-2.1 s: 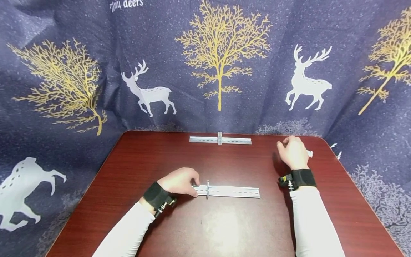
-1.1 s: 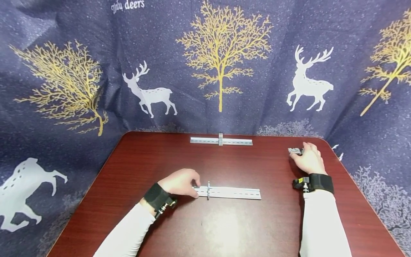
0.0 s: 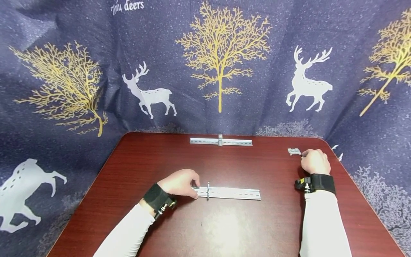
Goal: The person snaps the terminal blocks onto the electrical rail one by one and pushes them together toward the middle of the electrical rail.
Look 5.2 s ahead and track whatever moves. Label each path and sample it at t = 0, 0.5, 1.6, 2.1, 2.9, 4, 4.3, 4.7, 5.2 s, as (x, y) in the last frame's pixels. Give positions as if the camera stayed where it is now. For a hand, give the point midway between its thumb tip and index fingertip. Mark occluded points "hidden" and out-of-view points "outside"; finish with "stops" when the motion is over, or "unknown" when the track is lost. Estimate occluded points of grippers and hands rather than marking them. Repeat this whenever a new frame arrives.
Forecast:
gray terminal block: (304, 154) (303, 154) (272, 143) (262, 144) (239, 152) (211, 166) (211, 168) (209, 164) (207, 163)
left hand: (195, 194) (195, 194) (195, 194) (195, 194) (200, 177) (209, 176) (208, 175) (204, 170) (203, 162)
right hand: (305, 157) (305, 155) (272, 140) (260, 141) (237, 149) (211, 163) (211, 163) (212, 163) (210, 169)

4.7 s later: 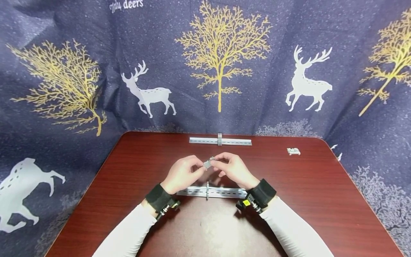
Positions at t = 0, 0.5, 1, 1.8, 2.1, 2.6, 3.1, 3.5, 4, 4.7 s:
gray terminal block: (208, 163) (207, 163) (208, 168) (216, 163) (218, 167) (219, 168) (219, 171) (219, 176) (219, 179) (218, 181)
left hand: (203, 170) (202, 162) (205, 165) (203, 178) (203, 195) (201, 195) (203, 190) stops
right hand: (211, 163) (210, 169) (208, 171) (217, 166) (218, 168) (220, 170) (223, 171) (222, 177) (220, 180) (218, 185)

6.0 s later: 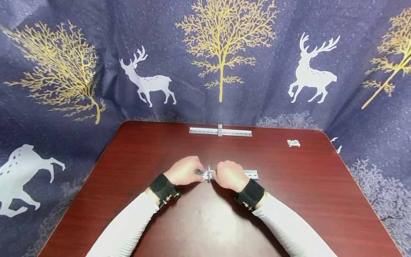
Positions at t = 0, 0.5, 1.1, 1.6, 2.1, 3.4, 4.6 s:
right hand: (217, 176) (216, 176) (231, 158) (260, 143) (276, 139) (294, 145) (292, 147)

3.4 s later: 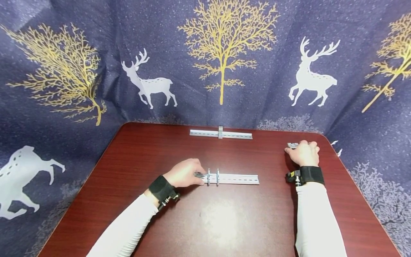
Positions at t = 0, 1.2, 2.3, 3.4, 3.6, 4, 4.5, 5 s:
gray terminal block: (293, 146) (291, 147) (281, 140) (236, 140) (228, 144) (216, 152) (211, 157) (208, 163)
left hand: (204, 182) (205, 182) (205, 181) (207, 168) (207, 164) (208, 162) (206, 161) (204, 161)
right hand: (294, 148) (293, 150) (281, 141) (238, 141) (229, 146) (217, 153) (212, 158) (209, 163)

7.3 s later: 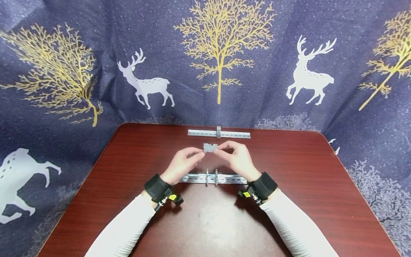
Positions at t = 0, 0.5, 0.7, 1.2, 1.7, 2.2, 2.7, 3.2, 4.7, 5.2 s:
gray terminal block: (210, 148) (210, 151) (210, 154) (212, 162) (215, 165) (226, 160) (224, 170) (224, 171) (224, 175) (224, 175)
left hand: (203, 154) (204, 156) (204, 155) (205, 161) (209, 164) (204, 168) (203, 181) stops
right hand: (215, 151) (214, 157) (213, 161) (212, 164) (218, 167) (230, 158) (225, 169) (224, 170) (223, 174) (224, 176)

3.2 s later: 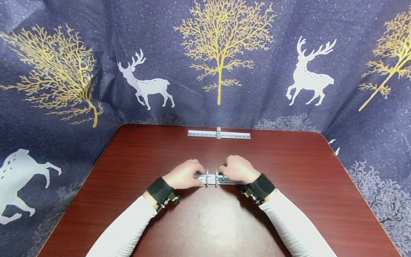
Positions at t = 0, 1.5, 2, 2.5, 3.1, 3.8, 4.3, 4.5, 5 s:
gray terminal block: (224, 172) (224, 175) (224, 176) (224, 177) (224, 178) (223, 178) (221, 178) (219, 178) (217, 179)
right hand: (224, 171) (223, 175) (224, 177) (224, 178) (223, 179) (229, 180) (227, 182) (224, 183) (221, 184)

